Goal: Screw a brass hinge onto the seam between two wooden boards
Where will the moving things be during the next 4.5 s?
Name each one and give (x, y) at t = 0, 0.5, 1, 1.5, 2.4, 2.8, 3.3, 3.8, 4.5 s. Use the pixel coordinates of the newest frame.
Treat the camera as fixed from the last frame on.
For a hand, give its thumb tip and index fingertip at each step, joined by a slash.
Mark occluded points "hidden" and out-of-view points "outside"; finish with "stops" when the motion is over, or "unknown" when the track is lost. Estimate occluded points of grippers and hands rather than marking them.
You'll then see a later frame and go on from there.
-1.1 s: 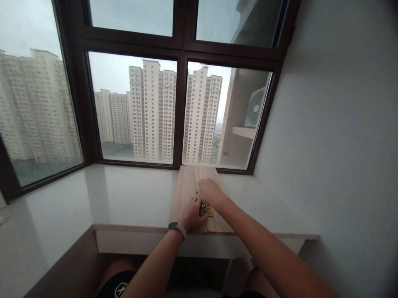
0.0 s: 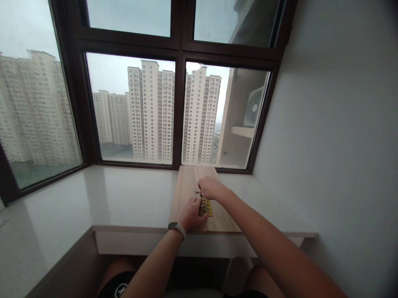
yellow and black screwdriver: (201, 191) (201, 191) (200, 193) (200, 192) (200, 193) (200, 193) (200, 193) (200, 193) (209, 182)
right hand: (202, 193)/(201, 190) (199, 191)/(202, 190) (198, 193)/(198, 188) (198, 193)/(200, 191) (200, 192)/(201, 189) (197, 193)/(199, 189) (197, 191)/(200, 190) (199, 190)/(200, 187) (208, 178)/(211, 178)

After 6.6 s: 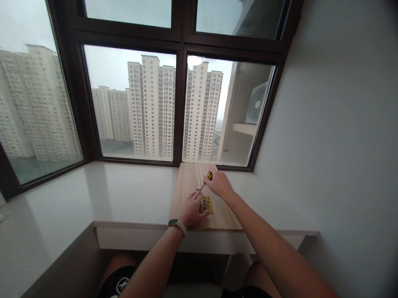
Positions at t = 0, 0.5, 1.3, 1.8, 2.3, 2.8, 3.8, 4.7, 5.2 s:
yellow and black screwdriver: (207, 180) (208, 178) (209, 179) (206, 179) (211, 182) (210, 182) (212, 185) (213, 190) (212, 189)
left hand: (210, 213)/(206, 194) (209, 212)/(205, 192) (208, 212)/(206, 193) (208, 213)/(208, 194) (209, 217)/(215, 201) (210, 217)/(217, 201) (208, 216)/(213, 203) (209, 215)/(208, 203) (208, 215)/(208, 204)
right hand: (205, 176)/(209, 177) (207, 175)/(211, 176) (206, 176)/(211, 176) (204, 174)/(206, 172) (207, 177)/(208, 175) (206, 178)/(208, 176) (209, 182)/(208, 177) (210, 188)/(212, 186) (213, 188)/(212, 187)

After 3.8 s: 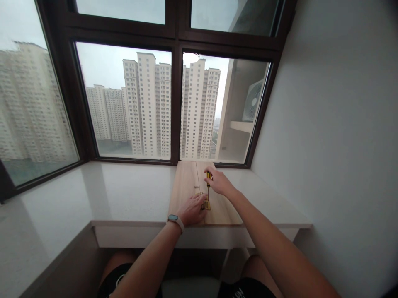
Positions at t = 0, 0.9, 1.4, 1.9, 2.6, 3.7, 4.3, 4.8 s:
right hand: (206, 179)/(205, 174) (207, 185)/(209, 183) (210, 185)/(209, 184) (213, 187)/(208, 185) (208, 184)/(209, 182) (212, 188)/(208, 184) (209, 188)/(208, 182) (206, 183)/(210, 182)

